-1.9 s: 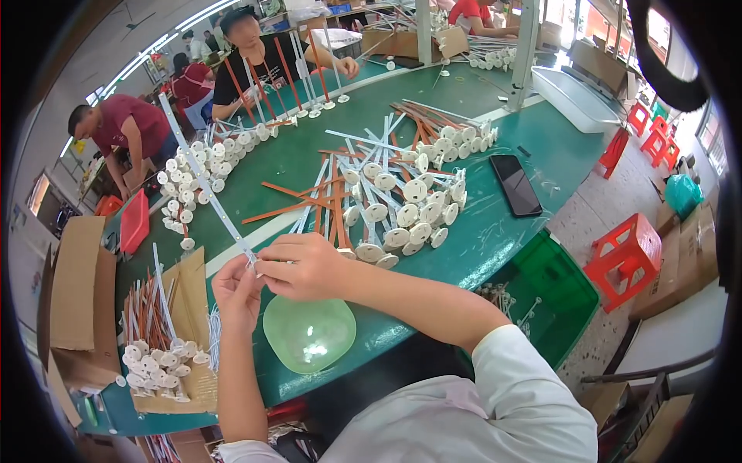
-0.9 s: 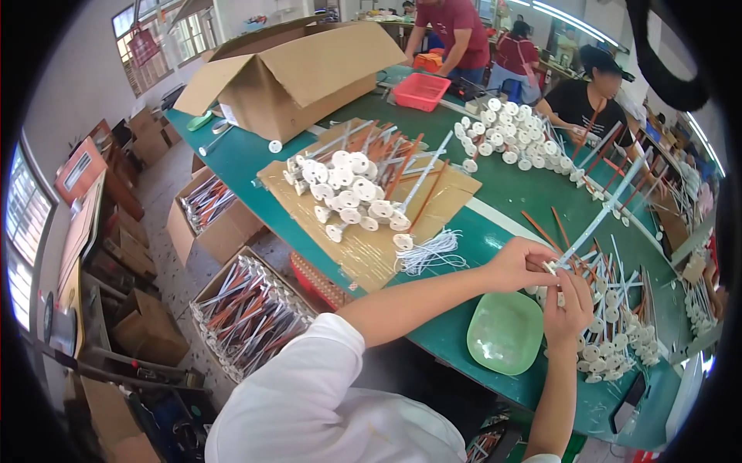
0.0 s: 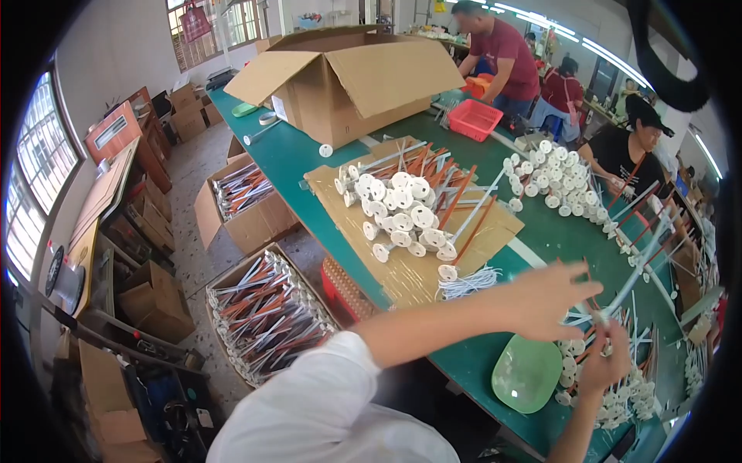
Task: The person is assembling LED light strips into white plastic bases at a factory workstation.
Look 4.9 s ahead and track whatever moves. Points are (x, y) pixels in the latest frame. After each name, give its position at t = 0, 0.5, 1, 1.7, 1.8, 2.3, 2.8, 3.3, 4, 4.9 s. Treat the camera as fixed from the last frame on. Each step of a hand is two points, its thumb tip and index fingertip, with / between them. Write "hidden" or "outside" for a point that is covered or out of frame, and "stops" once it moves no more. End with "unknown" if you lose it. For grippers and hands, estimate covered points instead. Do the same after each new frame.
white LED strip with round base: (636, 272) (654, 302) (616, 229) (306, 148) (296, 146) (303, 143) (307, 140) (287, 151) stops
white LED strip with round base: (327, 149) (328, 151) (328, 151) (321, 142) (321, 142) (321, 142) (321, 142) (296, 139) (300, 146) (300, 146)
large open cardboard box: (348, 83) (348, 83) (348, 83) (348, 83) (348, 83) (342, 89) (342, 78) (339, 77) (339, 78) (332, 84)
left hand: (573, 328)/(593, 285) (332, 154)/(323, 150) (336, 155)/(333, 146) (292, 161)/(301, 155) (300, 157)/(302, 149) (329, 164)/(326, 147) (335, 158)/(334, 146) (323, 162)/(319, 159) (279, 133)/(270, 121) (275, 135)/(261, 131)
right hand: (604, 329)/(613, 319) (623, 356)/(635, 352) (600, 315)/(609, 305) (319, 175)/(321, 173) (317, 173)/(319, 170) (346, 148)/(339, 145) (345, 131)/(337, 128) (353, 134)/(341, 128) (360, 130)/(353, 126) (360, 140)/(355, 136)

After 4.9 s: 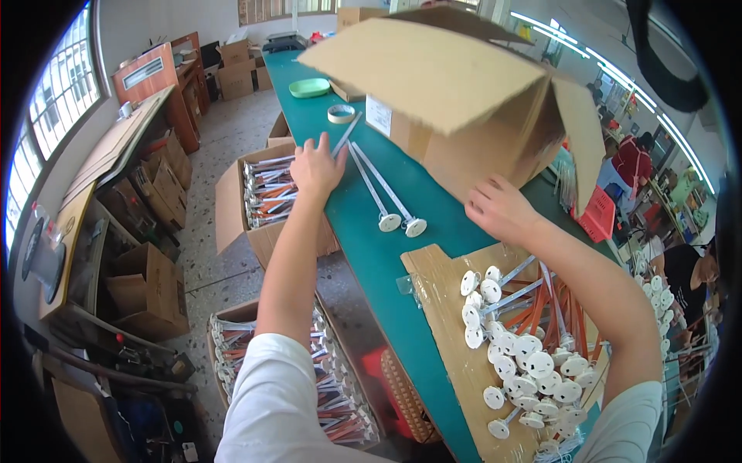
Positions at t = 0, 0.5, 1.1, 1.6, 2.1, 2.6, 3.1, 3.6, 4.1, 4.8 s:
large open cardboard box: (466, 106) (520, 128) stops
left hand: (344, 148)/(323, 135) (283, 286)/(267, 265) outside outside outside outside outside outside (604, 444)/(606, 439) outside

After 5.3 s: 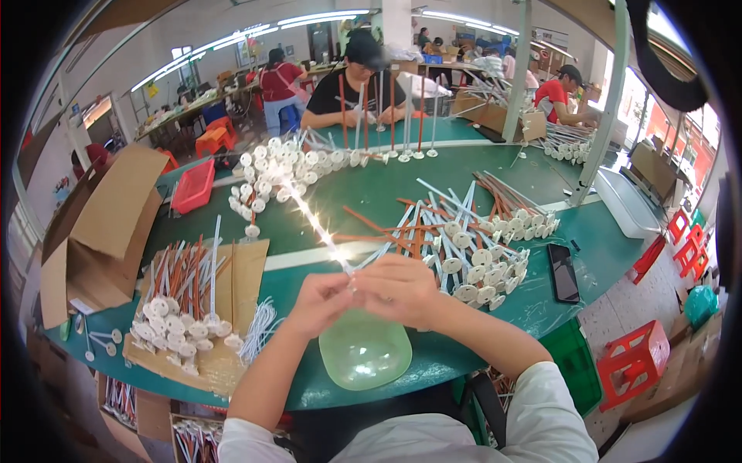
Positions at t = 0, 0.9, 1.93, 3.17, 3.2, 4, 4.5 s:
white LED strip with round base: (315, 225) (302, 235) (270, 239) (286, 327) (286, 328) (285, 337) (282, 331)
left hand: (351, 291)/(364, 278) (347, 280)/(354, 262) (342, 269)/(338, 243) (339, 333)/(326, 285) (340, 334)/(328, 286) (349, 346)/(335, 297) (337, 337)/(324, 299)
right hand: (367, 288)/(356, 279) (371, 299)/(373, 288) (365, 333)/(354, 323) (357, 318)/(352, 314) (357, 319)/(352, 315) (356, 329)/(355, 324) (353, 330)/(355, 324)

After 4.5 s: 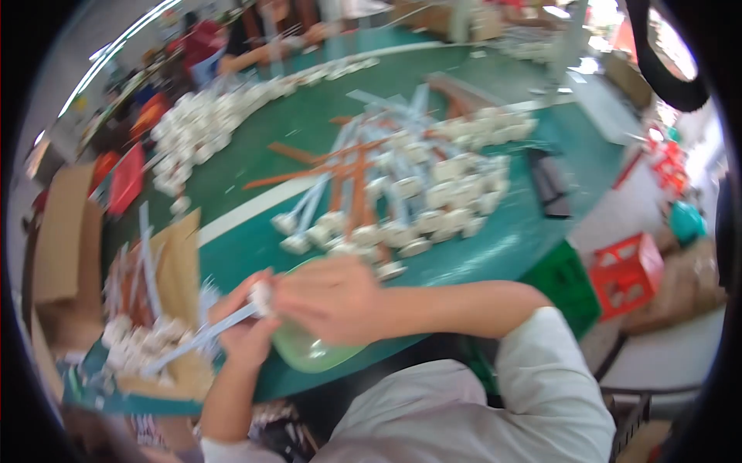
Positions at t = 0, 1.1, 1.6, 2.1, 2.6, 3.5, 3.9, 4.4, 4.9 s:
white LED strip with round base: hidden hidden hidden hidden (467, 86) (423, 68) (397, 109) hidden hidden
left hand: (276, 317)/(255, 270) (102, 329)/(99, 346) (94, 324)/(91, 329) (247, 232)/(258, 232) (252, 234)/(272, 245) (270, 232)/(280, 246) (274, 236)/(279, 248) (268, 242)/(273, 254) (264, 243)/(268, 255)
right hand: (288, 308)/(284, 302) (299, 273)/(294, 272) (292, 295)/(289, 292) (322, 227)/(311, 218) (436, 109)/(439, 107) (465, 131)/(465, 121) (442, 133)/(451, 111) (453, 123)/(477, 95) (435, 138)/(449, 133)

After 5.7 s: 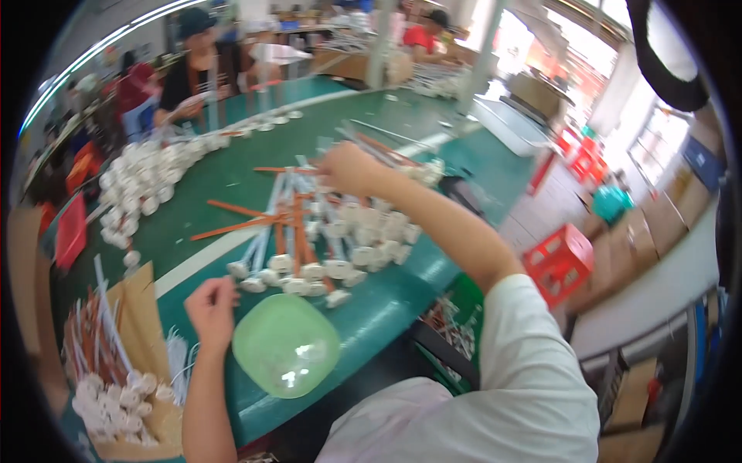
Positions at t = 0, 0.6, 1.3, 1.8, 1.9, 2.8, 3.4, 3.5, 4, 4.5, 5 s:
white LED strip with round base: (307, 166) (161, 274) (171, 246) (166, 410) (188, 428) (215, 443) (267, 460) outside outside outside (266, 461)
left hand: (227, 279)/(232, 287) (204, 316)/(219, 303) (235, 302)/(232, 272) (243, 412)/(202, 366) (261, 415)/(220, 382) (295, 429)/(245, 398) outside/(269, 421) outside/(269, 427) outside/(269, 437) outside/(280, 434) outside/(306, 424)
right hand: (328, 185)/(321, 180) (224, 318)/(210, 313) (256, 281)/(244, 277) (315, 358)/(293, 352) (311, 366)/(293, 363) (316, 354)/(313, 352) (338, 430)/(330, 426) (336, 434)/(337, 421) (337, 435)/(331, 427) (339, 435)/(337, 436) (343, 439)/(338, 441)

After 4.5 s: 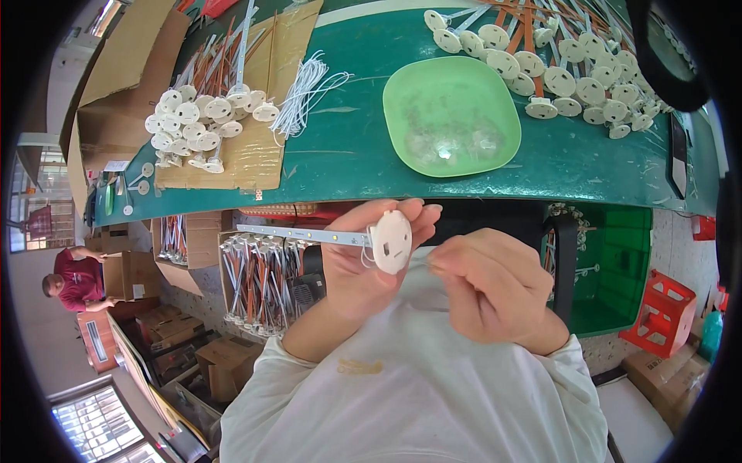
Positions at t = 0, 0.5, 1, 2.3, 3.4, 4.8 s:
white LED strip with round base: (321, 236) (328, 224) (328, 235) (378, 117) (209, 240) (282, 280)
left hand: (373, 296)/(377, 197) (405, 301)/(415, 211) (411, 315)/(421, 221) (442, 295)/(450, 249) (214, 236)/(209, 233) (296, 289)/(275, 284)
right hand: (442, 252)/(444, 250) (439, 261)/(437, 258) (446, 261)/(443, 258) (493, 243)/(495, 214) (618, 47)/(620, 33) (627, 59)/(629, 47)

